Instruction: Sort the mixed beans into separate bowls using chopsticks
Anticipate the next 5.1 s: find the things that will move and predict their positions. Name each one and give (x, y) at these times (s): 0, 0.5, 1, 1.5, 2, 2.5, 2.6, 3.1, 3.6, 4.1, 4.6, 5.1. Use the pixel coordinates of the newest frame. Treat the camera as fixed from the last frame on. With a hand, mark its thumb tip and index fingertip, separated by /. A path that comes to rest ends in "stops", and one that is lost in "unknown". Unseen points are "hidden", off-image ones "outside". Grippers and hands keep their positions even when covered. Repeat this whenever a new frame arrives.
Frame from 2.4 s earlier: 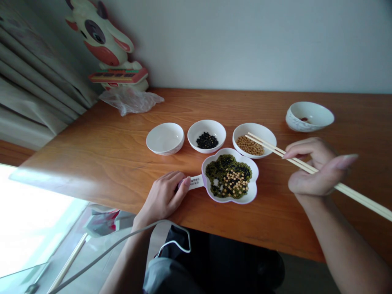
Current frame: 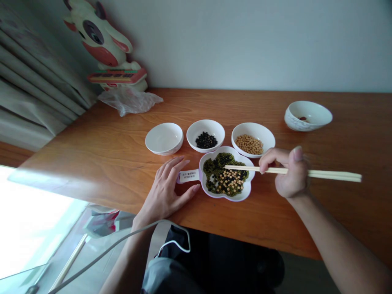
pair of wooden chopsticks: (288, 171) (284, 171) (283, 172) (284, 173) (282, 171) (283, 174) (284, 175) (284, 176) (285, 175) (309, 168) (307, 165) (279, 175)
left hand: (195, 186)/(190, 162) (190, 181)/(190, 171) stops
right hand: (298, 152)/(263, 175) (298, 152)/(260, 173) (295, 154)/(259, 175) (298, 153)/(260, 176) (295, 151)/(259, 174) (292, 157)/(260, 176) (295, 160)/(261, 177) (297, 162)/(261, 178) (298, 158)/(261, 178) (378, 159)/(291, 166) (334, 138)/(281, 171) (288, 155)/(259, 181)

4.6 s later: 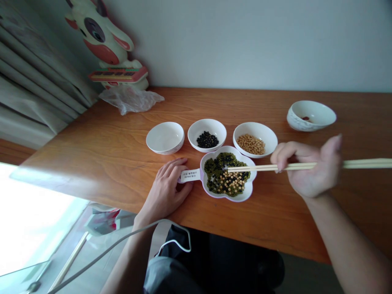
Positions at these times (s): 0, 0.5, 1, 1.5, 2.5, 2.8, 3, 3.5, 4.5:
pair of wooden chopsticks: (312, 166) (283, 176) (290, 177) (297, 174) (296, 170) (309, 200) (299, 214) (299, 216) (363, 171)
left hand: (190, 181)/(191, 172) (189, 181)/(191, 171) (190, 180)/(190, 172) (190, 180)/(190, 172) (189, 185)/(190, 169) (200, 219)/(209, 219) (202, 195)/(208, 198) (194, 169)/(189, 174) (203, 165)/(193, 171)
right hand: (341, 138)/(284, 171) (292, 155)/(261, 182) (297, 156)/(265, 183) (312, 153)/(272, 182) (327, 146)/(274, 174) (372, 189)/(291, 194) (355, 207)/(289, 207) (352, 219)/(282, 209) (349, 128)/(290, 169)

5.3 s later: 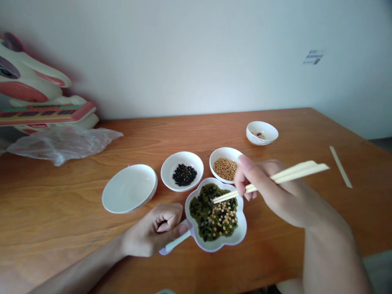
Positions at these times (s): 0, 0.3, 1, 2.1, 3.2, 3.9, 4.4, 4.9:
pair of wooden chopsticks: (263, 185) (281, 187) (277, 200) (277, 198) (281, 197) (287, 203) (284, 203) (284, 203)
right hand: (243, 162)/(244, 194) (309, 155)/(274, 197) (300, 172)/(273, 208) (267, 174)/(257, 208) (278, 175)/(255, 205) (304, 182)/(273, 211) (294, 182)/(270, 212) (285, 180)/(269, 211)

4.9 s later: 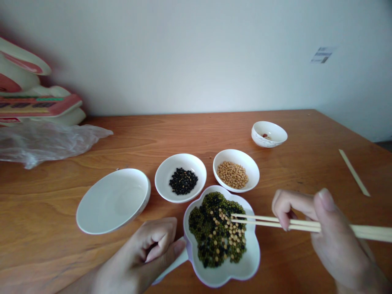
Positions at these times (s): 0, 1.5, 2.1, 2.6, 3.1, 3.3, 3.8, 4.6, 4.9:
pair of wooden chopsticks: (318, 227) (318, 232) (317, 232) (326, 218) (333, 231) (309, 229) (289, 224) (294, 246) (280, 264)
right hand: (320, 196)/(293, 233) (308, 197)/(290, 239) (319, 198)/(294, 241) outside/(337, 232) outside/(310, 235) (326, 197)/(275, 232) (287, 194)/(261, 229) (357, 241)/(282, 243) (330, 279)/(269, 259)

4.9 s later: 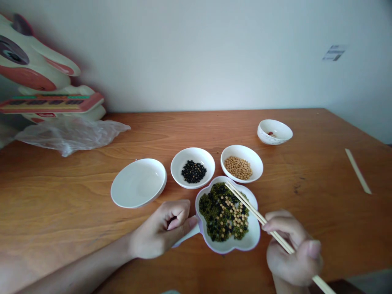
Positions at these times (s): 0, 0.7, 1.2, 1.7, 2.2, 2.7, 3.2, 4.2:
pair of wooden chopsticks: (277, 237) (287, 249) (294, 255) (292, 254) (284, 247) (283, 242) (293, 251) (301, 258)
right hand: (317, 246)/(268, 234) (321, 250)/(268, 236) (332, 258)/(273, 240) (328, 257)/(271, 241) (341, 272)/(276, 246) (330, 256)/(272, 240) (340, 263)/(276, 241) (366, 277)/(282, 244)

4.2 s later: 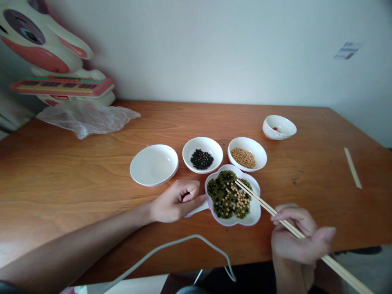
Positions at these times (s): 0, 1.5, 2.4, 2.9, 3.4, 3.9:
pair of wooden chopsticks: (294, 231) (297, 236) (294, 234) (296, 236) (296, 236) (309, 241)
right hand: (346, 242)/(279, 221) (359, 255)/(277, 226) (347, 245)/(274, 225) (352, 249)/(275, 226) (347, 243)/(274, 227) (383, 269)/(291, 234)

